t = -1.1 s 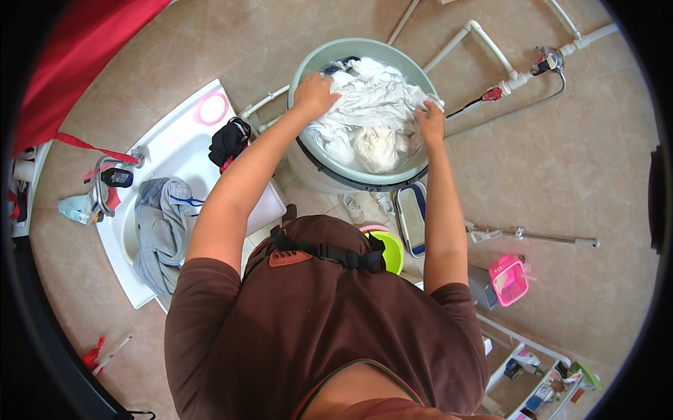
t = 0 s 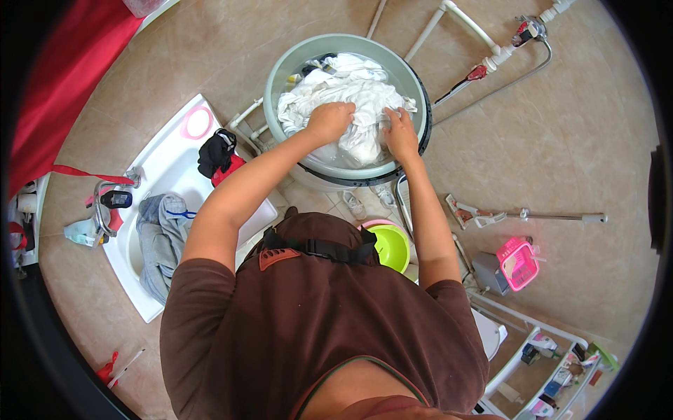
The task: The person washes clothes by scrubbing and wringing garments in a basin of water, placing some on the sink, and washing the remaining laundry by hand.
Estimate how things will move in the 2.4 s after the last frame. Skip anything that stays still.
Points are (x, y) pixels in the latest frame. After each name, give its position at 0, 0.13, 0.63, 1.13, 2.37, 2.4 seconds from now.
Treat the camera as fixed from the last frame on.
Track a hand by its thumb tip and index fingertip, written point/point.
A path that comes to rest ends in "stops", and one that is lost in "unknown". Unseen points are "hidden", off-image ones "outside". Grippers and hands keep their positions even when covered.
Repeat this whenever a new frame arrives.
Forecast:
white garment: (352, 97) (359, 93) (351, 95) (379, 75) (347, 100) (349, 101)
left hand: (351, 114)/(348, 112) (349, 99)/(345, 98) (352, 112)/(349, 102) (306, 25)/(311, 23) (307, 113)/(303, 107) (308, 113)/(302, 108)
right hand: (387, 126)/(389, 108) (387, 119)/(389, 103) (404, 61)/(407, 62) (446, 53)/(446, 53) (378, 202)/(397, 188) (378, 209)/(396, 195)

